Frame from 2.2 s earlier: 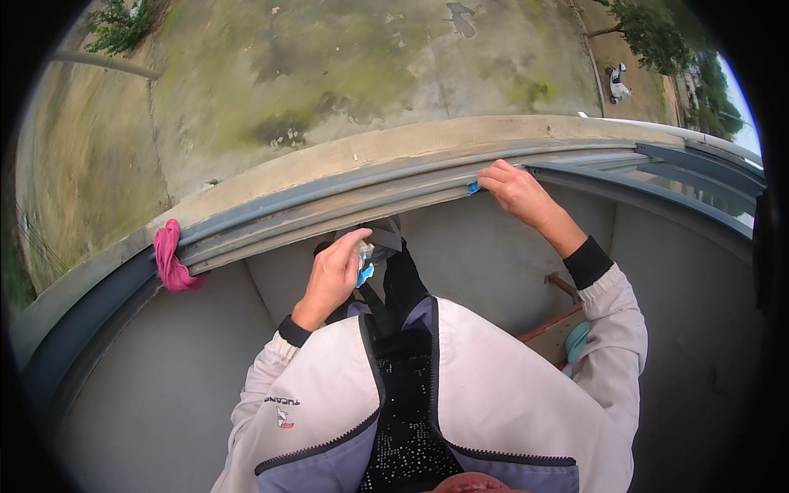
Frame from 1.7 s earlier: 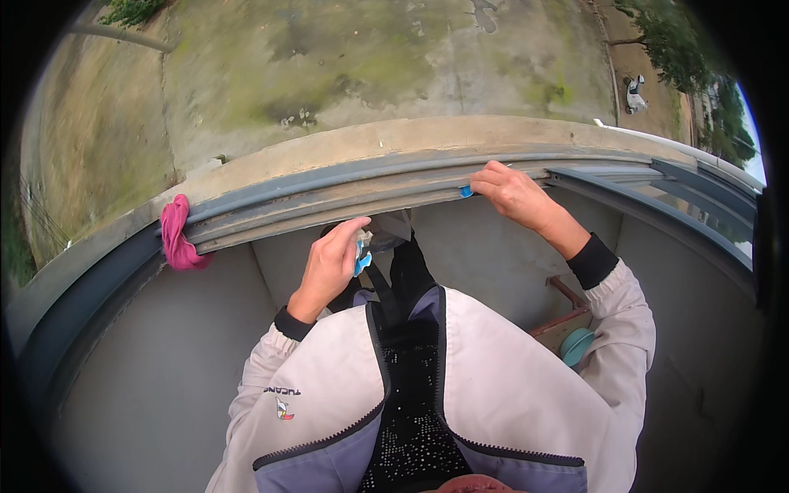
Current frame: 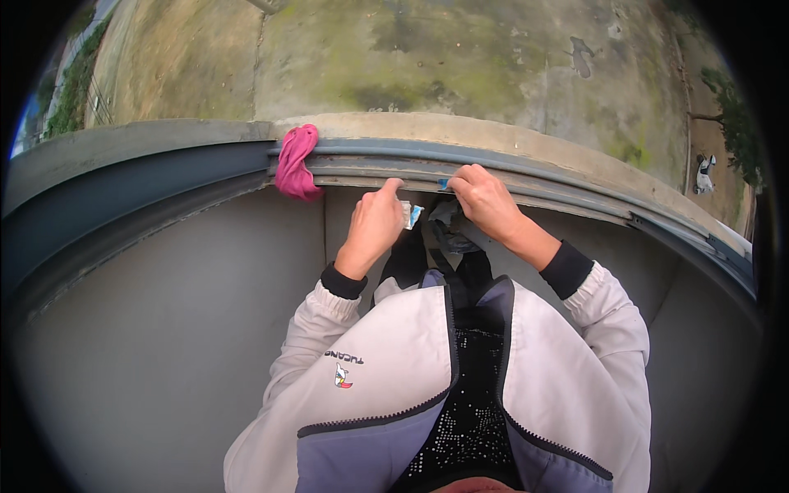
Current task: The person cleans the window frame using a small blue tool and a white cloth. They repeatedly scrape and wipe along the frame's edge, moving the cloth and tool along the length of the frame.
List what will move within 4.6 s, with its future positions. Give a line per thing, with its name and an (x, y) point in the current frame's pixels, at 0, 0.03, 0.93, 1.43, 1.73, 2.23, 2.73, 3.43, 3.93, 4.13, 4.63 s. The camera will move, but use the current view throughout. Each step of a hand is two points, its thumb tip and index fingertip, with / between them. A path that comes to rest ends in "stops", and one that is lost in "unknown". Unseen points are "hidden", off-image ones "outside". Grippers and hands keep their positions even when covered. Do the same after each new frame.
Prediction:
flat blue-and-white cardboard scraper: (445, 185) (439, 184) (427, 181) (363, 176) (365, 177) (364, 176) (382, 194) (460, 246) (475, 246) (539, 248) (619, 231)
crumpled white-and-blue paper piece: (411, 216) (415, 218) (357, 197) (368, 203) (367, 200) (364, 203) (357, 228) (404, 265) (422, 264) (443, 262) (501, 246)
left hand: (392, 201)/(396, 183) (400, 204)/(407, 186) (334, 187)/(328, 187) (349, 191)/(354, 178) (346, 190)/(352, 177) (349, 191)/(355, 176) (345, 213)/(358, 198) (399, 253)/(412, 248) (420, 249)/(432, 247) (442, 247)/(454, 244) (504, 233)/(516, 223)
right hand: (464, 193)/(457, 187) (457, 192)/(449, 186) (444, 189)/(440, 186) (383, 185)/(380, 181) (385, 185)/(381, 181) (384, 184)/(381, 181) (405, 202)/(397, 194) (459, 241)/(467, 239) (478, 242)/(477, 240) (540, 254)/(542, 249) (620, 238)/(627, 233)

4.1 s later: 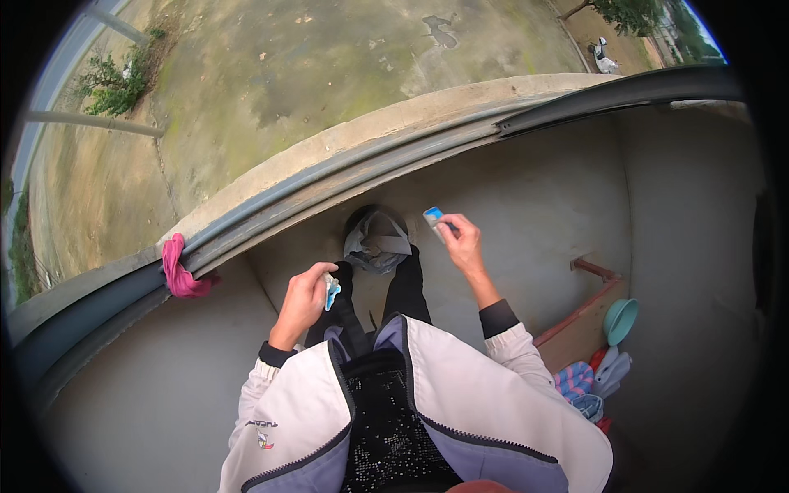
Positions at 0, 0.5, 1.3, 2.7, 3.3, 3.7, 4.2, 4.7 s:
flat blue-and-white cardboard scraper: (435, 221) (491, 150) (456, 176) (398, 154) (376, 155) (383, 149) (373, 162) (378, 167)
crumpled white-and-blue paper piece: (332, 290) (368, 245) (401, 158) (384, 160) (391, 172) (396, 170) (390, 189) (394, 200)
left hand: (322, 277)/(333, 268) (362, 232)/(370, 215) (393, 147)/(394, 128) (392, 171)/(399, 168) (377, 174)/(378, 161) (387, 162)/(392, 161) (379, 170)/(388, 170) (382, 172)/(389, 180)
right hand: (439, 226)/(440, 220) (497, 155)/(500, 146) (459, 171)/(458, 170) (403, 167)/(398, 162) (399, 167)/(397, 155) (401, 157)/(396, 150) (398, 171)/(394, 159) (408, 194)/(399, 177)

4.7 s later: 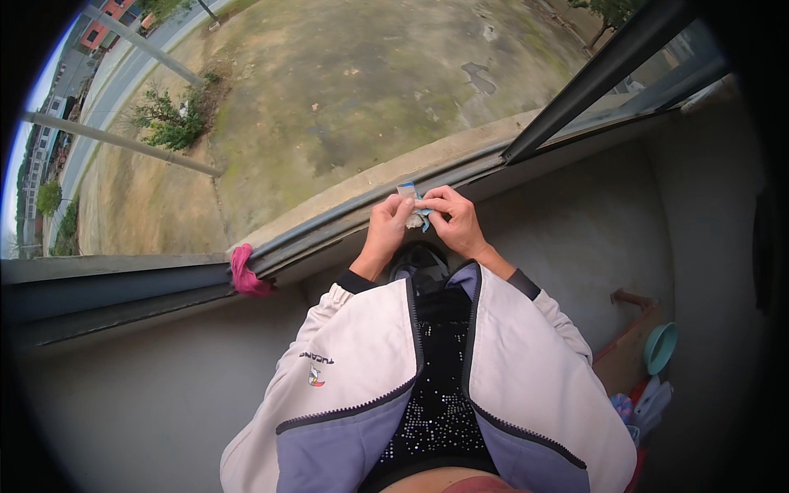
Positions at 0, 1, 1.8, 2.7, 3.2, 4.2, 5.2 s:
flat blue-and-white cardboard scraper: (407, 195) (381, 179) (345, 195) (326, 202) (397, 186) hidden hidden
crumpled white-and-blue paper piece: (418, 218) (496, 183) (505, 177) (461, 207) (472, 216) (496, 172) (498, 173)
left hand: (409, 198)/(416, 205) (382, 183)/(396, 184) (345, 200)/(359, 201) (330, 207)/(338, 208) (395, 186)/(395, 168) (443, 188)/(445, 179) (486, 178)/(487, 178)
right hand: (429, 213)/(421, 200) (497, 176)/(495, 175) (513, 171)/(517, 175) (464, 193)/(464, 194) (472, 202)/(466, 202) (504, 180)/(505, 182) (497, 178)/(500, 181)

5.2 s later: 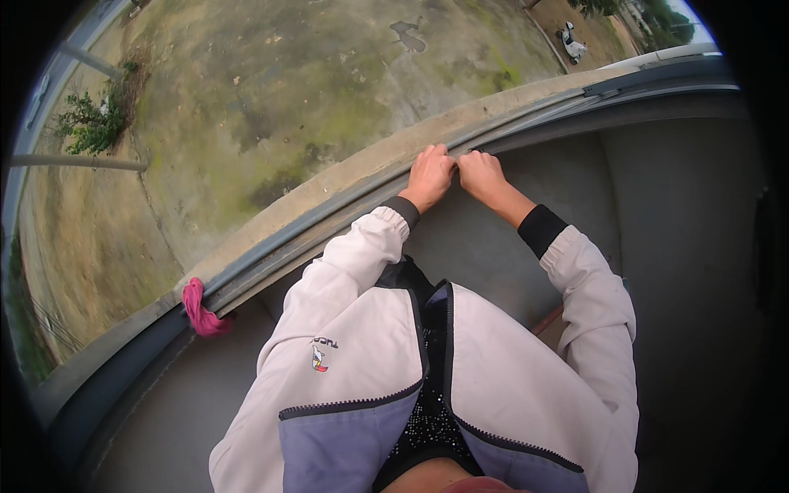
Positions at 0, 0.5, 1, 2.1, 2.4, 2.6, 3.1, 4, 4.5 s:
crumpled white-and-blue paper piece: (464, 164) (466, 164) (437, 180) (434, 192) (457, 176) (464, 170) (458, 160) (435, 177) (351, 224)
left hand: (451, 169)/(452, 168) (452, 174)/(448, 174) (424, 191)/(420, 188) (417, 194)/(412, 193) (446, 186)/(445, 184) (449, 180)/(449, 178) (443, 173)/(440, 173) (423, 188)/(421, 188) (338, 241)/(337, 240)
right hand: (463, 169)/(466, 171) (467, 177)/(471, 176) (436, 194)/(439, 193) (439, 201)/(441, 198) (465, 186)/(466, 189) (470, 181)/(471, 182) (462, 175)/(464, 179) (436, 185)/(440, 187) (351, 236)/(356, 237)

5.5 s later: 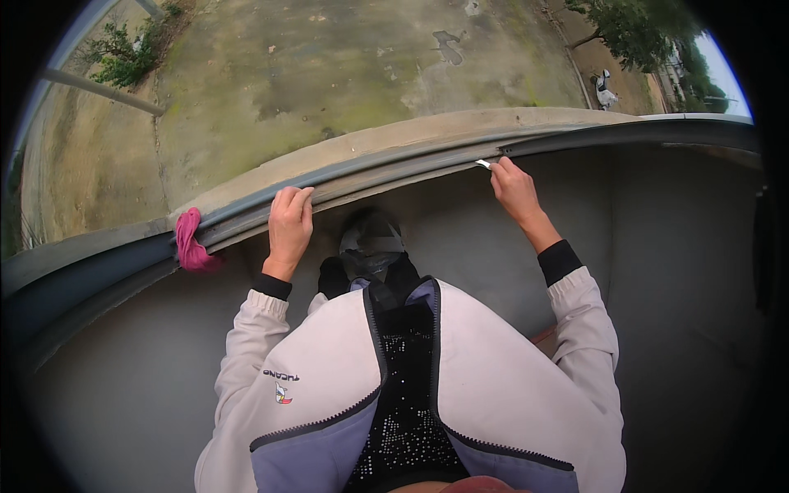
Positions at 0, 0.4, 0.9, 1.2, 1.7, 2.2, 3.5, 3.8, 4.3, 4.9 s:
crumpled white-and-blue paper piece: (485, 164) (491, 160) (483, 161) (483, 162) (429, 175) (358, 194) (489, 171) (477, 177) (489, 177) (462, 180)
left hand: (308, 198)/(310, 190) (303, 194)/(304, 186) (307, 195)/(306, 186) (309, 195)/(307, 185) (309, 195)/(308, 184) (304, 193)/(304, 184) (313, 184)/(314, 175) (315, 185)/(316, 175) (314, 184)/(315, 176) (295, 184)/(297, 176)
right hand: (492, 174)/(494, 173) (499, 168)/(503, 171) (495, 166)/(497, 168) (490, 158)/(492, 157) (462, 165)/(469, 170) (369, 197)/(371, 196) (495, 164)/(492, 166) (477, 170)/(472, 172) (483, 164)/(484, 175) (449, 170)/(451, 176)

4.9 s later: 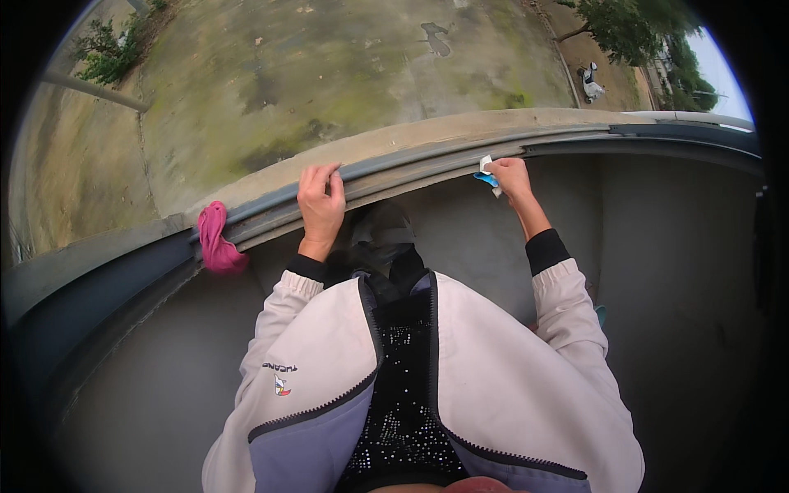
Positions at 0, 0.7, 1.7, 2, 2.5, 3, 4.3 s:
crumpled white-and-blue paper piece: (488, 175) (498, 161) (495, 162) (467, 173) (390, 187) (394, 182) (408, 180)
left hand: (333, 176)/(337, 168) (278, 228)/(276, 220) (284, 227)/(282, 221) (286, 227)/(283, 221) (287, 225)/(284, 220) (328, 217)/(324, 212) (361, 212)/(358, 203)
right hand: (477, 165)/(478, 171) (505, 167)/(509, 169) (497, 161)/(501, 161) (464, 164)/(470, 167) (404, 182)/(407, 182) (406, 180)/(411, 179) (411, 180)/(412, 178)

